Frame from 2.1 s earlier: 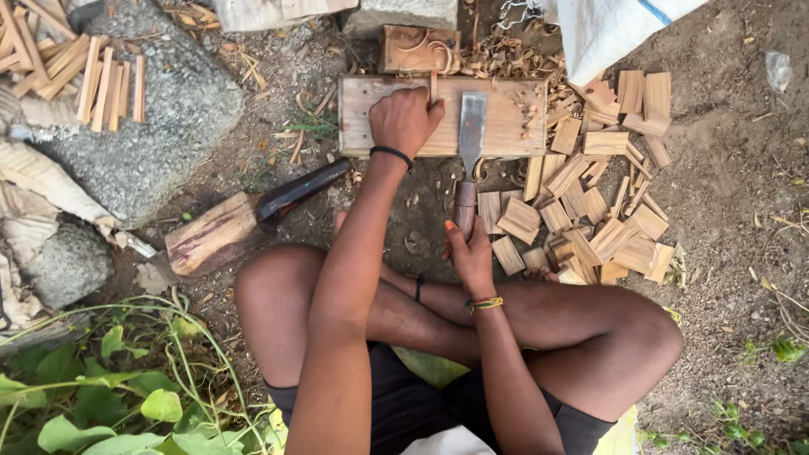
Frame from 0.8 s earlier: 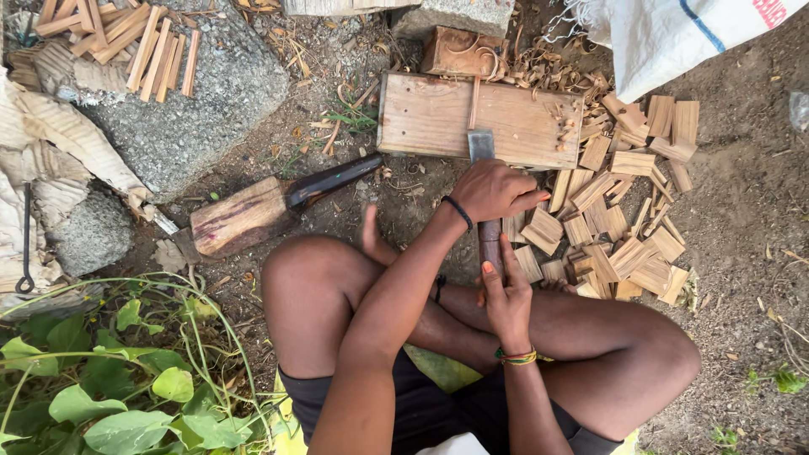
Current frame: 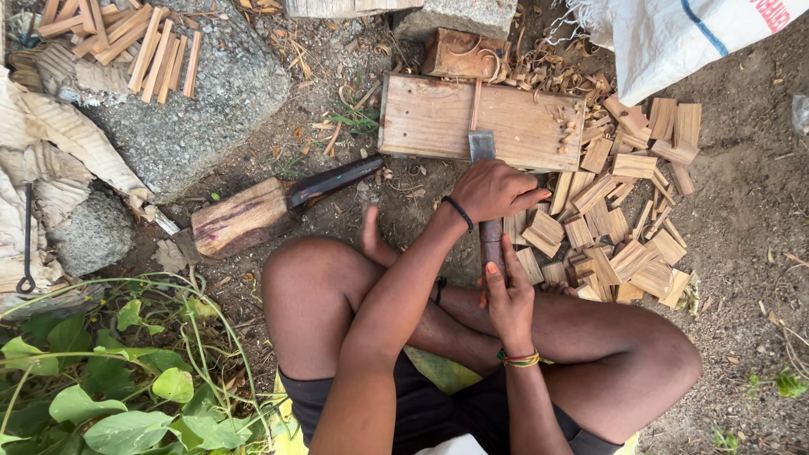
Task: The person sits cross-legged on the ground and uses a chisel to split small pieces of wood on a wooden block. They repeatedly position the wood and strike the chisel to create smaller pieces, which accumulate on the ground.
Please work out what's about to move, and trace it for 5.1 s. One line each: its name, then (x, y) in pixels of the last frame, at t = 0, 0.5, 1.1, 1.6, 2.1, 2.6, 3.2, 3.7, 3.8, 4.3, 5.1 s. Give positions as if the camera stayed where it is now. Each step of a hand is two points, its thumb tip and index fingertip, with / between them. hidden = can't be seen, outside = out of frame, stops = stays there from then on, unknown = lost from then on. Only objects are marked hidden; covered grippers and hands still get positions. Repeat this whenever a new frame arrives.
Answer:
wide chisel with dark wooden handle: (490, 227) (491, 226) (491, 225) (492, 224) (491, 223) (484, 222) (484, 212) (488, 171) (490, 170) (496, 185) (494, 227)
left hand: (545, 192)/(517, 194) (545, 190)/(516, 192) (545, 188)/(515, 191) (546, 190)/(513, 194) (547, 190)/(512, 193) (540, 188)/(514, 192) (543, 184)/(518, 183) (557, 136)/(521, 140) (557, 136)/(523, 139) (561, 147)/(540, 150) (551, 187)/(529, 189)
right hand: (489, 265)/(505, 235) (489, 263)/(506, 233) (489, 261)/(505, 233) (490, 262)/(506, 233) (491, 261)/(507, 232) (478, 261)/(498, 232) (472, 249)/(497, 218) (476, 207)/(503, 174) (476, 206)/(504, 173) (492, 216)/(509, 188) (491, 267)/(509, 234)

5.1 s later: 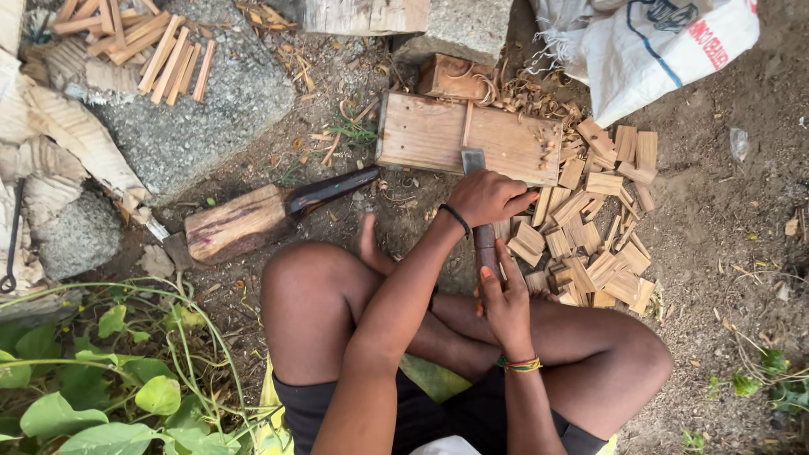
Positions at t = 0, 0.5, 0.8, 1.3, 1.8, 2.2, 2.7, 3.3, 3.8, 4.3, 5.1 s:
wide chisel with dark wooden handle: (483, 234) (484, 232) (487, 234) (487, 232) (483, 229) (478, 224) (473, 217) (472, 200) (471, 188) (491, 206) (487, 226)
left hand: (534, 197)/(513, 200) (534, 194)/(512, 200) (535, 196)/(514, 200) (536, 194)/(512, 199) (533, 193)/(509, 197) (529, 192)/(507, 194) (527, 190)/(502, 191) (527, 171)/(500, 174) (526, 157)/(501, 157) (550, 175)/(532, 172) (537, 192)/(515, 196)
right hand: (483, 271)/(497, 241) (483, 269)/(499, 241) (484, 270)/(501, 242) (484, 269)/(501, 241) (480, 267)/(497, 239) (471, 263)/(492, 233) (462, 255)/(485, 227) (462, 233)/(486, 207) (458, 217)/(482, 191) (491, 238)/(503, 214) (489, 265)/(502, 237)

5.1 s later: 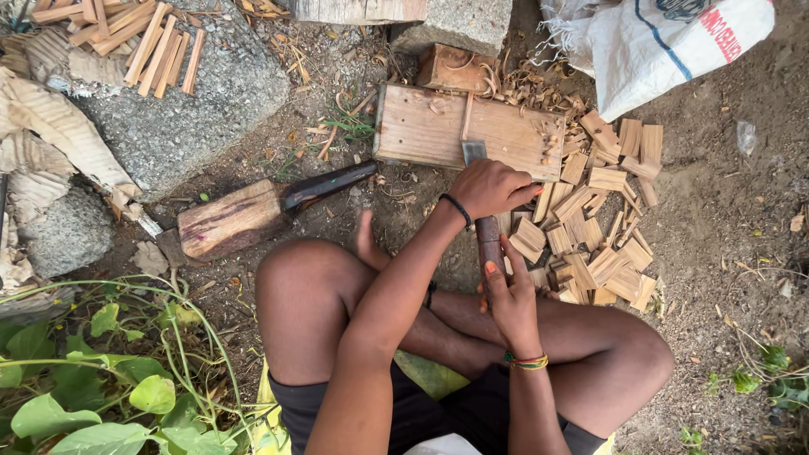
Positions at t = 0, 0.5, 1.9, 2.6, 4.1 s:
wide chisel with dark wooden handle: (487, 225) (487, 224) (469, 180) (498, 198) (492, 216)
thin wooden stick: (466, 116) (466, 116) hidden (482, 120) (463, 115)
left hand: (538, 191)/(516, 194) (537, 186)/(508, 192) (529, 149)/(503, 151) (484, 153)/(475, 140) (460, 144)/(449, 120)
right hand: (489, 265)/(502, 236) (487, 263)/(503, 234) (458, 214)/(481, 190) (491, 234)/(497, 219) (480, 252)/(488, 236)

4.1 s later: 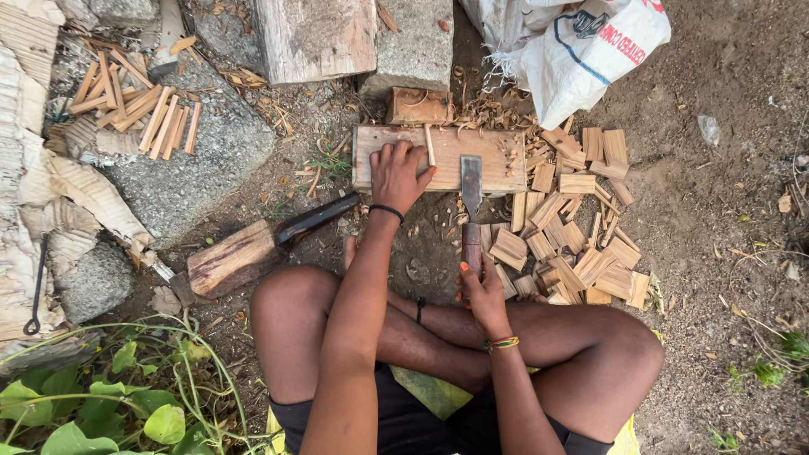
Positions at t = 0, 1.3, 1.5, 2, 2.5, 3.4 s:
wide chisel with dark wooden handle: (471, 231) (457, 241) (457, 241) (455, 241) (445, 237) (438, 196)
left hand: (433, 171)/(420, 152) (498, 212)/(474, 214) (497, 213)/(475, 213) (494, 209)/(468, 213) (485, 205)/(464, 211) (484, 175)/(465, 174)
right hand: (463, 265)/(472, 251) (458, 277)/(471, 247) (458, 276)/(471, 248) (456, 277)/(468, 248) (443, 274)/(461, 244) (431, 229)/(451, 203)

